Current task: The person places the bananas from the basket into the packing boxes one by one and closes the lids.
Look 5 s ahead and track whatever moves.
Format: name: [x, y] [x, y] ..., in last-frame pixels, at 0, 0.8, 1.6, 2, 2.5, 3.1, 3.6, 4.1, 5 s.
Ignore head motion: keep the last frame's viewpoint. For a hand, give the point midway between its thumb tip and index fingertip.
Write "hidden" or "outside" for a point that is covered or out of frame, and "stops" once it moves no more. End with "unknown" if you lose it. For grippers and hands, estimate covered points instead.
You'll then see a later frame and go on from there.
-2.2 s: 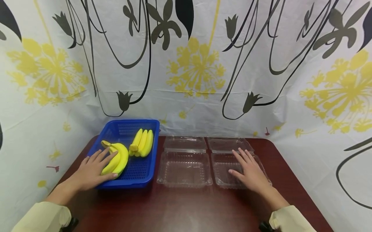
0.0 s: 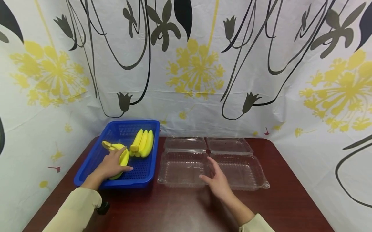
bunch of yellow bananas: [121, 159] [121, 160] [121, 159] [121, 159] [118, 152] [120, 142] [133, 136] [148, 136] [179, 143]
left hand: [133, 158] [127, 159] [125, 159] [123, 158] [120, 151] [123, 139] [134, 135] [150, 135] [180, 144]

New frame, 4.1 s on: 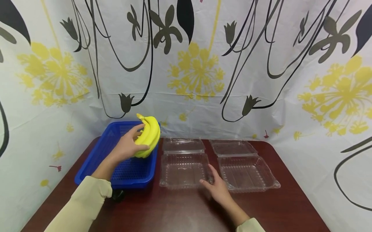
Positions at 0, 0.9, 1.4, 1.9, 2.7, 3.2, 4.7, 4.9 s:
bunch of yellow bananas: [149, 136] [179, 143] [189, 150] [191, 161] [194, 172] [194, 174] [187, 173] [187, 173]
left hand: [151, 135] [181, 144] [189, 152] [191, 162] [192, 173] [194, 176] [175, 168] [173, 167]

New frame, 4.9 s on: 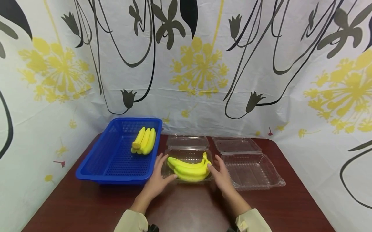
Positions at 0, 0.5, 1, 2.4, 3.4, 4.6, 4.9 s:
left hand: [175, 164] [170, 167] [168, 170] [170, 172] [171, 172] [170, 169] [170, 169]
right hand: [215, 160] [216, 150] [216, 141] [222, 140] [221, 142] [213, 162] [213, 162]

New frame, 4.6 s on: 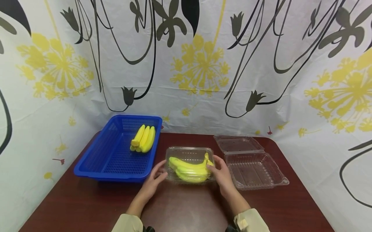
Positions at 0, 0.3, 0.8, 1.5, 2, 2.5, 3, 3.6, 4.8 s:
bunch of yellow bananas: [191, 170] [191, 170] [190, 166] [190, 161] [191, 158] [191, 158] [192, 158] [191, 157] [192, 155]
clear plastic clamshell box: [189, 165] [190, 165] [188, 161] [189, 157] [189, 154] [189, 154] [190, 154] [189, 152] [190, 151]
left hand: [170, 167] [170, 168] [170, 165] [171, 160] [171, 158] [171, 157] [171, 157] [171, 155] [174, 159]
right hand: [213, 161] [213, 161] [212, 158] [214, 153] [215, 152] [216, 156] [217, 156] [216, 155] [215, 161]

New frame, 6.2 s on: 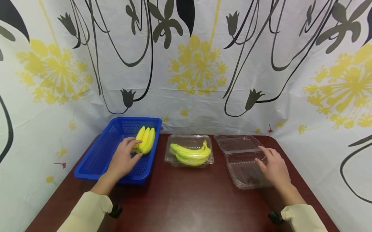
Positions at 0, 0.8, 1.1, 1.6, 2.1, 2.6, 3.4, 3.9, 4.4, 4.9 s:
bunch of yellow bananas: [145, 140] [145, 140] [146, 140] [145, 141] [144, 145] [142, 147] [142, 136] [148, 132] [154, 133] [166, 141]
clear plastic clamshell box: [246, 163] [247, 164] [248, 164] [243, 164] [240, 163] [237, 163] [235, 164] stops
left hand: [144, 148] [143, 147] [143, 148] [141, 151] [139, 151] [138, 148] [136, 140] [140, 136] [145, 137] [155, 145]
right hand: [261, 154] [269, 155] [270, 158] [270, 161] [268, 161] [266, 161] [263, 163] stops

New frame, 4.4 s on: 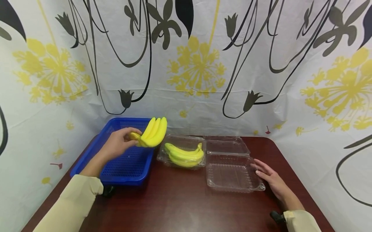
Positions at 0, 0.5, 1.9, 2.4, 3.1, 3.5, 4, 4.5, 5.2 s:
bunch of yellow bananas: [152, 133] [164, 141] [198, 160] [210, 164] [208, 166] [212, 164] [218, 168] [227, 174] [233, 175]
left hand: [143, 138] [153, 146] [181, 163] [195, 165] [196, 165] [198, 164] [205, 164] [214, 168] [220, 174]

